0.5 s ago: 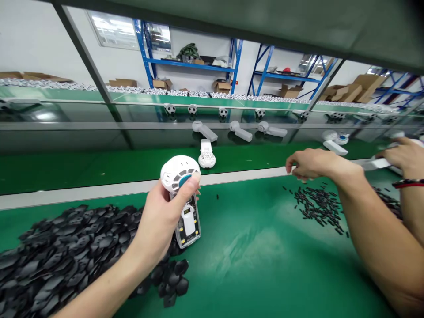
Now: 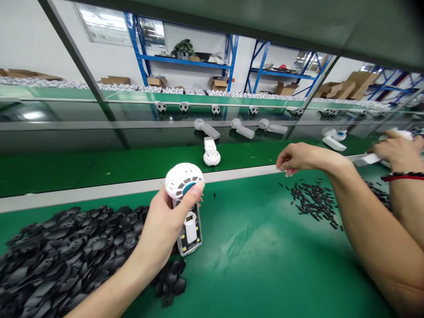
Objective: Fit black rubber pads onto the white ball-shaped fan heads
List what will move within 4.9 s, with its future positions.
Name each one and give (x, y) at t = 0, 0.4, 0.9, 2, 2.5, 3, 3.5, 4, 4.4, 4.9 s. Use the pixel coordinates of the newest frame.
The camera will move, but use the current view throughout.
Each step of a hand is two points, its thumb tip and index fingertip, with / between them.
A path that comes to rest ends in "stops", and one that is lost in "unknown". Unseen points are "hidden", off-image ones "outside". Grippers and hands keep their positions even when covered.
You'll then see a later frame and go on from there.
white ball-headed handheld fan: (186, 197) (186, 198) (185, 198) (184, 196) (187, 200) (198, 202) (201, 205) (197, 205) (194, 210) (188, 212)
black pentagonal rubber pad: hidden hidden (276, 192) (244, 200) (236, 191) (219, 205) (223, 209) (216, 212) (210, 222) (196, 199)
left hand: (204, 182)/(195, 184) (202, 183)/(194, 185) (202, 183)/(192, 184) (179, 180)/(184, 172) (209, 189)/(181, 174) (205, 191)/(200, 178) (208, 197)/(202, 180) (230, 202)/(199, 184) (228, 212)/(200, 190) (213, 206)/(199, 189)
right hand: (279, 172)/(279, 171) (273, 173)/(274, 174) (272, 182)/(272, 181) (266, 206)/(251, 214) (239, 189)/(239, 197) (217, 221)/(235, 194) (222, 230)/(248, 196) (223, 234)/(250, 203) (228, 228)/(249, 218) (224, 193)/(220, 190)

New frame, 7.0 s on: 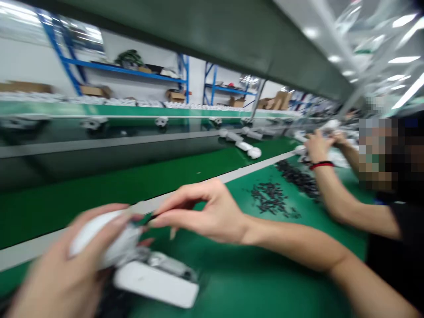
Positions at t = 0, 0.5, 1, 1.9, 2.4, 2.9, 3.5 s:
white ball-headed handheld fan: (131, 262) (141, 279) (143, 288) (136, 283) (125, 281) (111, 278) (103, 239)
black pentagonal rubber pad: (147, 218) (147, 261) (151, 275) hidden hidden hidden hidden
right hand: (145, 234)/(150, 231) (145, 261)/(154, 265) (144, 282)/(157, 285) unknown

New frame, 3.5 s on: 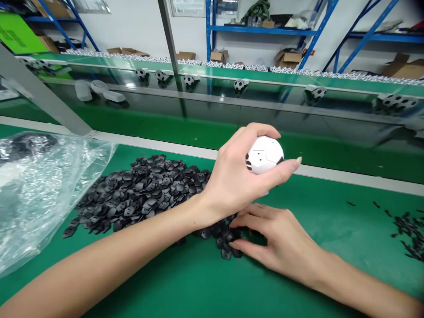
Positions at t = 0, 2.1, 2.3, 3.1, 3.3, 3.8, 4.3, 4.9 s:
white ball-headed handheld fan: (264, 155) hidden (257, 159) (242, 147) (257, 142) (269, 142) (266, 134) (258, 143)
black pentagonal rubber pad: hidden hidden (272, 161) (236, 133) (257, 151) hidden hidden hidden
black pentagonal rubber pad: (231, 237) hidden hidden hidden hidden (297, 184) (283, 160) (268, 169)

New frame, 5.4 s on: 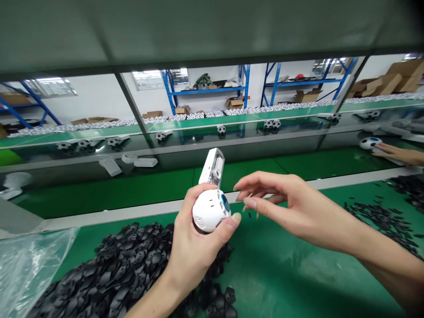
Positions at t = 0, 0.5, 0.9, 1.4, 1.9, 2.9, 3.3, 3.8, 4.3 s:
white ball-headed handheld fan: (211, 201) (219, 212) (221, 211) (221, 209) (225, 208) (207, 204) (205, 204) (206, 203) (207, 201)
black pentagonal rubber pad: (225, 224) (227, 228) (229, 231) (222, 220) (236, 226) hidden hidden (208, 204) (210, 206)
black pentagonal rubber pad: hidden hidden hidden hidden hidden hidden (222, 255) (224, 268) (223, 247)
left hand: (241, 210)/(215, 192) (252, 225)/(227, 200) (252, 223)/(229, 200) (242, 213)/(229, 200) (228, 196)/(234, 202) (221, 192)/(213, 196) (213, 190)/(212, 196) (203, 191)/(210, 194) (205, 191)/(210, 191)
right hand: (243, 202)/(230, 195) (236, 279)/(209, 183) (232, 278)/(206, 190) (222, 255)/(209, 201) (214, 254)/(213, 200) (231, 251)/(234, 246) (221, 250)/(228, 251) (240, 271)/(228, 285) (235, 234)/(222, 250)

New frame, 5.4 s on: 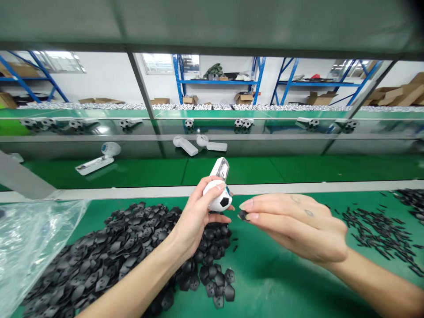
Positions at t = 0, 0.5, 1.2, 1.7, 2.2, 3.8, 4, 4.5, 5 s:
white ball-headed handheld fan: (217, 190) (220, 182) (217, 184) (227, 191) (232, 192) (213, 186) (213, 177) (229, 187) (232, 188)
black pentagonal rubber pad: (243, 215) (238, 197) (228, 205) hidden hidden (211, 200) (214, 186) hidden hidden
black pentagonal rubber pad: hidden hidden hidden hidden hidden hidden hidden (246, 193) (245, 204)
left hand: (225, 183)/(225, 183) (222, 185)/(229, 187) (240, 201)/(229, 192) (250, 205)/(239, 201) (256, 212)/(246, 206) (216, 180)/(215, 179) (222, 176)/(221, 176) (250, 207)/(233, 182) (250, 205)/(232, 187)
right hand: (258, 215)/(247, 226) (230, 206)/(240, 205) (233, 208)/(231, 211) (234, 233)/(219, 180) (241, 245)/(221, 181) (228, 209)/(223, 206) (249, 183)/(239, 180) (245, 195)/(243, 190) (242, 211)/(240, 197)

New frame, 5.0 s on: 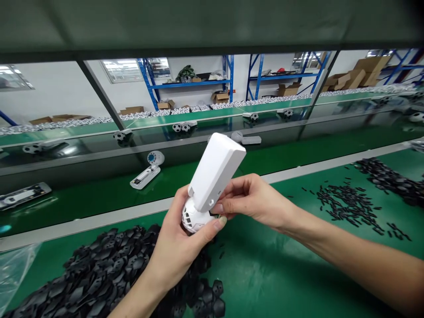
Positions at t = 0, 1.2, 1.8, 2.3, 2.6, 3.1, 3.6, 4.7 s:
white ball-headed handheld fan: (204, 196) (210, 211) (176, 188) (176, 177) (176, 172) stops
white ball-headed handheld fan: (150, 169) (150, 169) (150, 169) (150, 169) (201, 158) (189, 157) hidden hidden
black pentagonal rubber pad: (215, 213) hidden (177, 197) hidden hidden hidden hidden hidden
left hand: (223, 212)/(206, 194) (222, 208)/(214, 217) (165, 164)/(185, 185) (171, 166)/(164, 161) (198, 164)/(192, 161) (192, 159)/(185, 159) unknown
right hand: (210, 223)/(211, 205) (197, 240)/(202, 228) (216, 179)/(225, 195) (214, 190)/(221, 202) (209, 213)/(215, 218) (221, 190)/(222, 196) (227, 239)/(224, 244) (259, 288)/(252, 232)

